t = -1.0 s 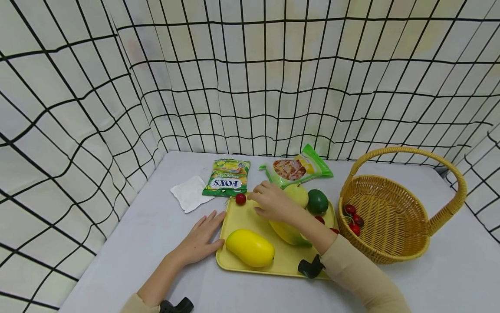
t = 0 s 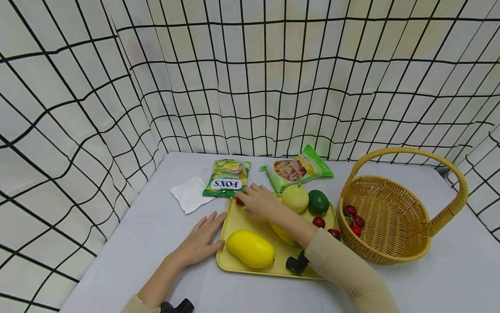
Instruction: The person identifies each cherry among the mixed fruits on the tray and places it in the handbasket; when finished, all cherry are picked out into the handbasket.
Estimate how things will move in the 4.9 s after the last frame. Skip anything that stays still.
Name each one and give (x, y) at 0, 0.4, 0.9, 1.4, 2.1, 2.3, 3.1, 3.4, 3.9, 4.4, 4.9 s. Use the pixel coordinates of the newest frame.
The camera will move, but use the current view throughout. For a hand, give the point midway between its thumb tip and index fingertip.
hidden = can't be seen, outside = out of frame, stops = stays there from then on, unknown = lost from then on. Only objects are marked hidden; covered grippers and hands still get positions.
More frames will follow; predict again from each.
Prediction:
red cherry with stem: (239, 201) (242, 203) (245, 206) (248, 204) (253, 206) (257, 205) (284, 205) (301, 205) (322, 208) (343, 209) (363, 209)
right hand: (231, 202) (232, 203) (235, 205) (237, 204) (242, 206) (246, 207) (273, 205) (288, 207) (308, 210) (329, 210) (348, 210)

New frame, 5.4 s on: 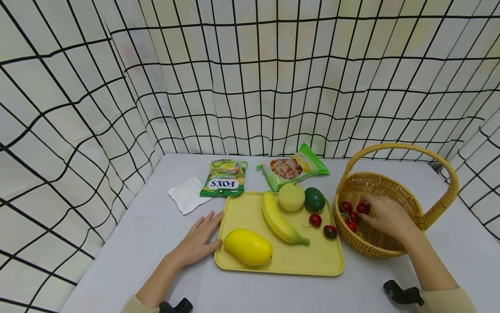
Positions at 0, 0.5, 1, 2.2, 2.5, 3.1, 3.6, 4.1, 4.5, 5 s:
right hand: (348, 208) (347, 210) (345, 212) (343, 209) (343, 207) (330, 208) (319, 213) (310, 220) (303, 224) (302, 225)

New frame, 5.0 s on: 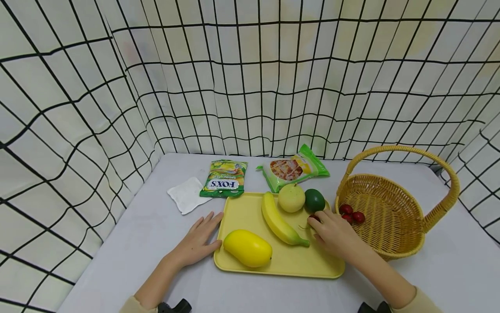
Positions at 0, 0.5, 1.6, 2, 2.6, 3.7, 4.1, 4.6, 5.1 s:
red cherry with stem: (313, 222) hidden (312, 227) (316, 225) (327, 219) (353, 212) (360, 215) stops
right hand: (302, 227) (300, 228) (301, 226) (305, 224) (316, 220) (342, 212) (347, 216) (346, 218) (345, 220)

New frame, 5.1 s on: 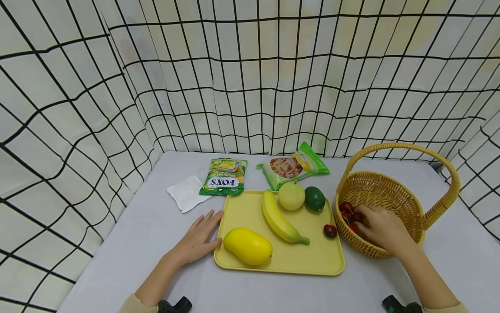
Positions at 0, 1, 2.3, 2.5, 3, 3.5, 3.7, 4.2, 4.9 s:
dark red cherry: (330, 230) (330, 230) (330, 230) (330, 230) hidden hidden hidden (325, 231) (321, 239)
right hand: (345, 218) (344, 217) (315, 221) (313, 223) (306, 231) (306, 238) stops

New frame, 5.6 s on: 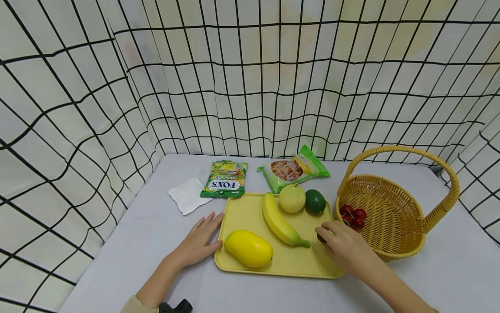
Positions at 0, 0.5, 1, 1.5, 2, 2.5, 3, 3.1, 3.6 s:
dark red cherry: (323, 237) (331, 228) (343, 222) (350, 220) (355, 223) (358, 224) (359, 225) (360, 225) hidden
right hand: (310, 236) (316, 226) (328, 219) (339, 219) (343, 223) (344, 224) stops

